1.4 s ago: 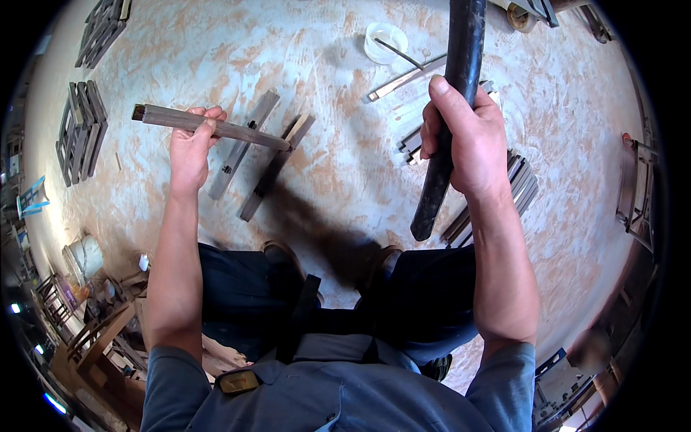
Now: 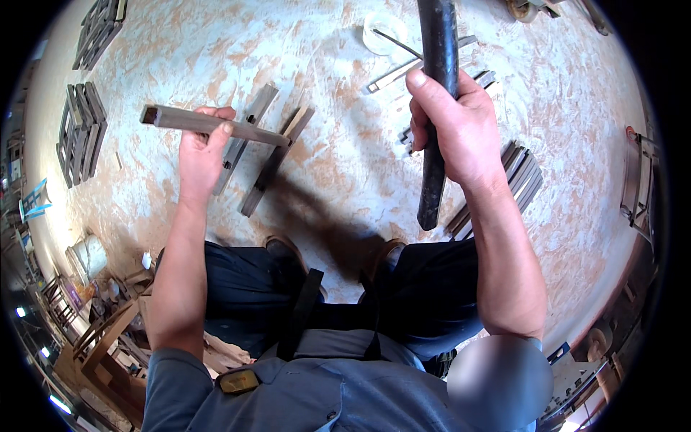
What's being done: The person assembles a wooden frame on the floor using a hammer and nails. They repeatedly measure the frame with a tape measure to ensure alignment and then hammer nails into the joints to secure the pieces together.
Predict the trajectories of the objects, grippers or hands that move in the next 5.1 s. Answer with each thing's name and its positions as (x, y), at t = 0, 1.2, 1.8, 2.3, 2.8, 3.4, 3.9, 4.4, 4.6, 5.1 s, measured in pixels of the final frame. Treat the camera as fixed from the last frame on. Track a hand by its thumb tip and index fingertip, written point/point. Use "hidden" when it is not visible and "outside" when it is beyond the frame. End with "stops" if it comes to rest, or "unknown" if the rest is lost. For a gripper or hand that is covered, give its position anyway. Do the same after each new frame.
claw hammer with black handle: (441, 59) (134, 206) (163, 204) (218, 215) (205, 200) (218, 197) (218, 209) (270, 203) (391, 141) (416, 208)
dark wooden rail with tenon: (216, 126) (230, 141) (236, 148) (242, 150) (237, 152) (238, 147) (247, 144) (245, 147) (244, 148) (232, 129)
left hand: (226, 125)/(221, 110) (265, 155)/(257, 136) (269, 155)/(255, 134) (271, 152)/(254, 134) (271, 154)/(255, 135) (271, 153)/(257, 134) (271, 155)/(258, 136) (267, 151)/(262, 135) (264, 151)/(256, 134) (239, 133)/(232, 117)
right hand: (407, 75)/(412, 94) (318, 218)/(347, 159) (324, 224)/(368, 171) (328, 225)/(359, 171) (318, 218)/(352, 165) (317, 208)/(355, 159) (311, 208)/(352, 165) (341, 194)/(382, 154) (422, 170)/(442, 148) (415, 227)/(428, 222)

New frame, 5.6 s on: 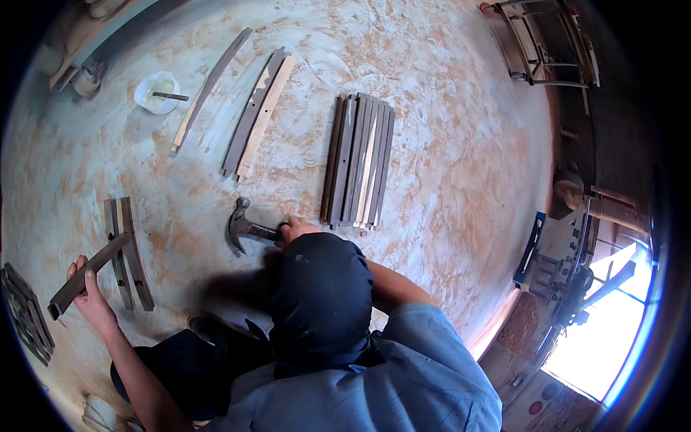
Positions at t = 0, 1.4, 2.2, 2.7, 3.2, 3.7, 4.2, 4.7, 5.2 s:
dark wooden slat with hole: (343, 160) (342, 164) (105, 212) (108, 242) (130, 248) (131, 243) (133, 233) (128, 224) (126, 227)
thin dark glue stick: (171, 96) (171, 96) (171, 96) (169, 95) (154, 81) (169, 80) (166, 46) (118, 72) (125, 79)
left hand: (85, 272)/(74, 263) (167, 283)/(158, 267) (94, 223)/(97, 194) (96, 258)/(115, 252) (124, 266)/(137, 266) (127, 256)/(135, 254) (119, 241)/(134, 235) (109, 232)/(127, 226) (109, 235)/(126, 229)
right hand: (280, 240)/(286, 229) (348, 212)/(335, 224) (193, 274)/(200, 249) (187, 91)/(200, 88) (159, 72)/(164, 72) (185, 62)/(185, 74) (204, 23)/(198, 35) (166, 34)/(166, 47) (165, 50)/(167, 57)

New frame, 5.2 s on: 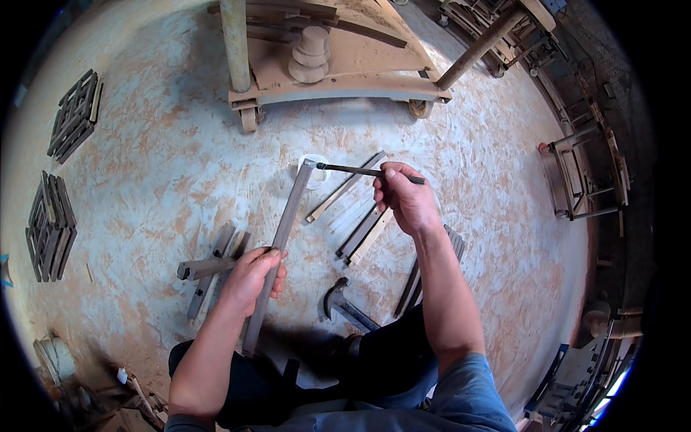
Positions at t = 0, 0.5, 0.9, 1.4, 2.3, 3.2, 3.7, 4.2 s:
dark wooden slat with hole: (275, 255) (275, 255) (265, 254) (262, 257) (258, 258) (261, 260) (274, 242) (263, 222)
thin dark glue stick: (369, 172) (373, 170) (368, 175) (373, 175) (365, 184) (366, 188) (396, 176) (374, 283)
left hand: (276, 253)/(286, 257) (278, 254)/(284, 258) (276, 256)/(266, 250) (274, 259)/(259, 248) (270, 262)/(251, 248) (273, 265)/(258, 245) (266, 235)/(279, 237) (251, 203)/(264, 203)
right hand: (390, 168)/(381, 169) (391, 168)/(384, 169) (386, 171)/(378, 171) (388, 173)/(380, 172) (376, 183)/(370, 183) (378, 184)/(371, 184) (437, 174)/(421, 173) (437, 249)/(410, 267)

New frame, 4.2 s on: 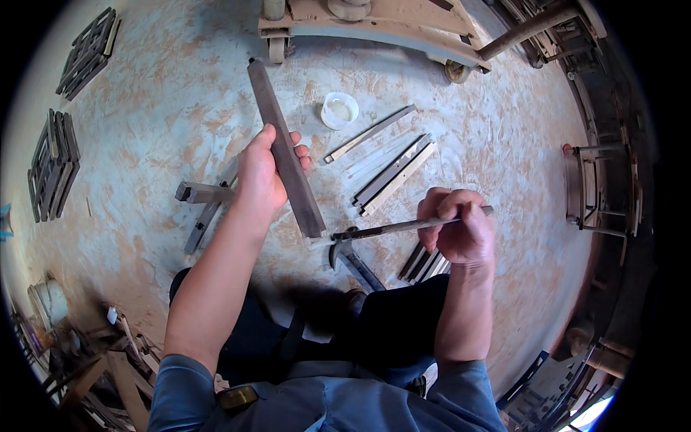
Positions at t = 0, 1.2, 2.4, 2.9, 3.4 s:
thin dark glue stick: (412, 225) (393, 216) (391, 213) (392, 211) (399, 213)
right hand: (480, 202)/(446, 218) (439, 195)/(415, 210) (412, 202)/(401, 211) (411, 200)/(402, 211) (422, 199)/(409, 210)

